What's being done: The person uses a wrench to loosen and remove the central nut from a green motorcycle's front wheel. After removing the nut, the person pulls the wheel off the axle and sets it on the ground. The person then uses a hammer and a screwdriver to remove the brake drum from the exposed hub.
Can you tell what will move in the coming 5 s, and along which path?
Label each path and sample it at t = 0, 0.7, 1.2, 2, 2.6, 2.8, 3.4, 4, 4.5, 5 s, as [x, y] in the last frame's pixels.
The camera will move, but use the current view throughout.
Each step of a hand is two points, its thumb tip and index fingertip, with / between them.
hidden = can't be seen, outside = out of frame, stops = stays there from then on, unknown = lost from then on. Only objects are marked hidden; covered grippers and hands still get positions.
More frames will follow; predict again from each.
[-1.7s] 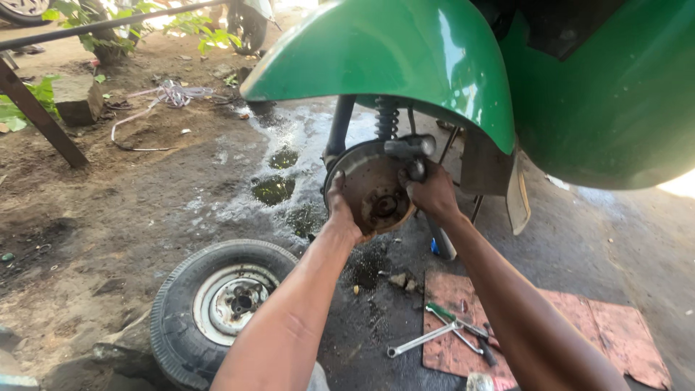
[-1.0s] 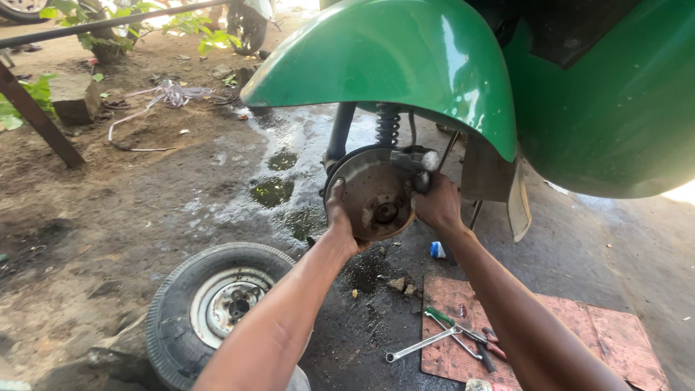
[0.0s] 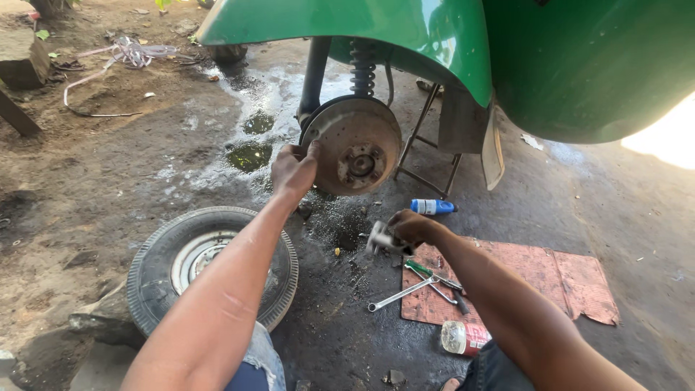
rusty round brake drum: [353, 148] [354, 147] [353, 147] [378, 192] [302, 261] [258, 258] [245, 255] [253, 262] stops
steel hammer: [391, 239] [405, 237] stops
left hand: [316, 145]/[308, 155] [310, 146]/[306, 153] [307, 150]/[304, 154] [327, 200]/[341, 198] [325, 235]/[331, 233] [279, 255]/[270, 231] [254, 280]/[258, 273] [236, 310]/[247, 297] [232, 308]/[244, 297] [304, 255]/[295, 251]
right hand: [395, 235]/[388, 221] [404, 137]/[399, 135] [406, 144]/[398, 138] [433, 171]/[430, 171] [436, 233]/[444, 233] [435, 236]/[441, 232] [423, 239]/[430, 237] [409, 247]/[415, 239] [410, 245]/[417, 240] [437, 246]/[435, 245]

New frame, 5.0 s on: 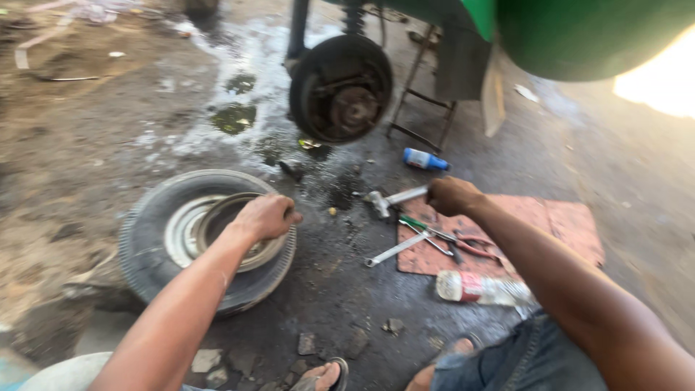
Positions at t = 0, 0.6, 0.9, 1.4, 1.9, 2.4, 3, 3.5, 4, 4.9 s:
red-handled pliers: [470, 244] [470, 244] [465, 235] [457, 242] [465, 186] [433, 137] [411, 126] [367, 145] [357, 155] [330, 148]
left hand: [298, 217]/[289, 214] [360, 208]/[364, 199] [367, 206]/[366, 199] [303, 199]/[300, 193] [281, 180]/[277, 170] [298, 151]/[294, 143] [291, 137]/[285, 129] [294, 145]/[288, 137] [289, 168]/[282, 158] [242, 166]/[239, 157]
right hand: [434, 204]/[431, 204] [450, 219]/[447, 217] [461, 238]/[460, 233] [455, 249]/[467, 249] [456, 177]/[464, 192] [457, 127]/[426, 133] [426, 127]/[403, 119] [364, 159]/[362, 158] [356, 175]/[354, 170] [344, 165]/[342, 163]

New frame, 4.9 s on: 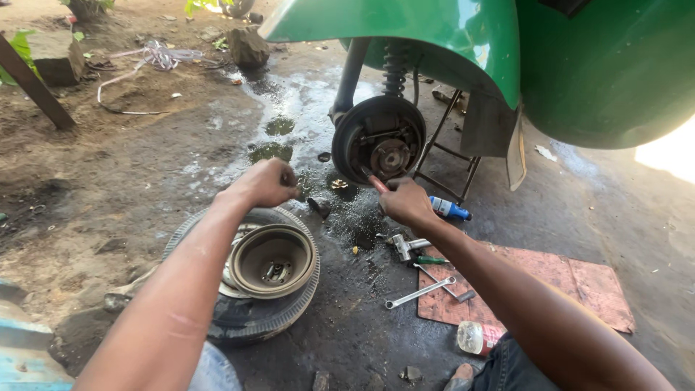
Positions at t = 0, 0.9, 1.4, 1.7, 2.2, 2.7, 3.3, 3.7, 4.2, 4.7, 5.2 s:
red-handled pliers: [377, 184] [367, 182] [368, 183] [375, 181] [384, 198] [381, 197] [391, 196] [387, 195] [392, 206] [424, 215] [436, 220]
left hand: [296, 194]/[293, 186] [276, 204]/[270, 197] [302, 195]/[297, 188] [306, 193]/[303, 186] [307, 197]/[303, 189] [306, 205]/[301, 197] [300, 217]/[293, 209] [301, 216]/[294, 206] [309, 216]/[303, 203] [319, 214]/[313, 203] [325, 213]/[319, 201]
right hand: [385, 199]/[381, 197] [367, 184]/[368, 197] [378, 198]/[383, 192] [391, 195]/[368, 182] [390, 218]/[377, 208] [391, 218]/[375, 208] [401, 219]/[391, 213] [393, 214]/[390, 212] [398, 223]/[401, 228] [449, 227]/[427, 224] [466, 237]/[441, 222]

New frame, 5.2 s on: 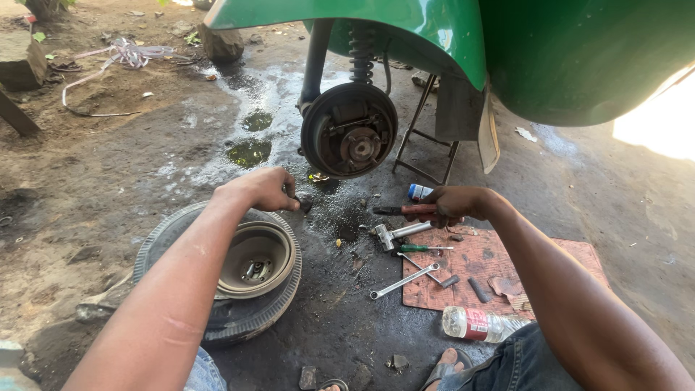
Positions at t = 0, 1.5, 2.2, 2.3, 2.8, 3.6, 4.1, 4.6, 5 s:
red-handled pliers: [410, 211] [413, 159] [403, 155] [403, 156] [397, 161] [406, 175] [405, 177] [400, 182] [403, 177]
left hand: [295, 209]/[289, 198] [319, 172]/[310, 138] [328, 157]/[321, 151] [329, 157]/[322, 151] [326, 157]/[320, 148] [320, 164]/[310, 142] [316, 164]/[308, 149] [320, 167]/[313, 154] [313, 173]/[306, 159]
right hand: [441, 226]/[416, 212] [416, 173]/[411, 174] [405, 169]/[403, 166] [400, 163]/[404, 166] [417, 156]/[400, 163] [406, 194]/[392, 183] [408, 202]/[407, 196] [399, 204]/[398, 212] [413, 201]/[416, 196]

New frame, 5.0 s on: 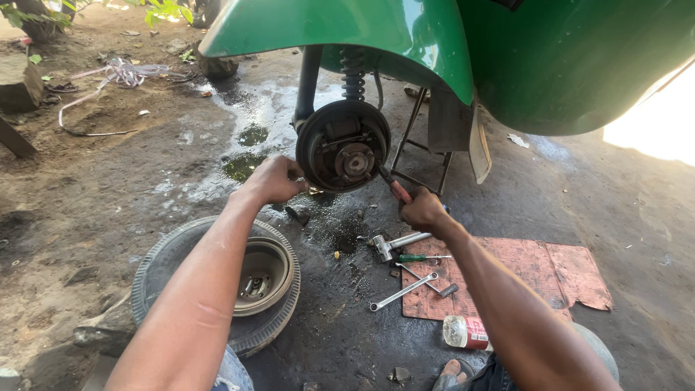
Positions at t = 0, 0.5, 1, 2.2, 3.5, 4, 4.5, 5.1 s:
red-handled pliers: [396, 188] [401, 185] [406, 181] [419, 220] [410, 276] [411, 288] stops
green-handled screwdriver: [418, 257] [418, 257] [418, 257] [418, 257] [418, 257] [418, 257] [410, 259] [403, 254]
left hand: [307, 187]/[300, 173] [302, 190]/[295, 175] [355, 150]/[344, 136] [377, 126]/[366, 91] [347, 243]/[337, 236] [335, 233]/[323, 229] [334, 224]/[323, 220] [326, 224]/[316, 221]
right hand: [406, 211]/[410, 206] [412, 204]/[413, 201] [415, 197]/[415, 193] [438, 230]/[437, 230] [423, 281]/[409, 269] [417, 254]/[415, 242] [408, 251]/[421, 251] [395, 240]/[411, 252]

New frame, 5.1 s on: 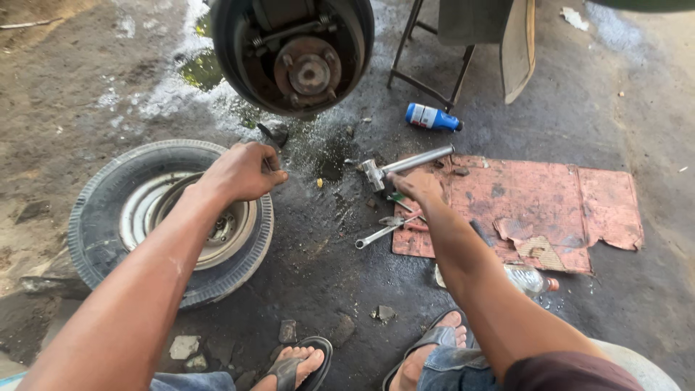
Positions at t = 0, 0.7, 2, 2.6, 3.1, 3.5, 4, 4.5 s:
green-handled screwdriver: [399, 198] [386, 153] [229, 153] [209, 142] [217, 131] [208, 111] [190, 100] hidden
left hand: [283, 179]/[273, 174] [271, 105]/[255, 105] [242, 97]/[253, 116] [195, 73]/[227, 103] [178, 85]/[218, 105] [164, 61]/[207, 93] [138, 57]/[186, 80] [208, 99]/[202, 103]
right hand: [391, 180]/[410, 194] [402, 170]/[391, 157] [242, 124]/[246, 133] [222, 106]/[227, 118] [236, 115]/[255, 115] [239, 107]/[249, 100] [227, 98]/[233, 81] [236, 97]/[226, 98]

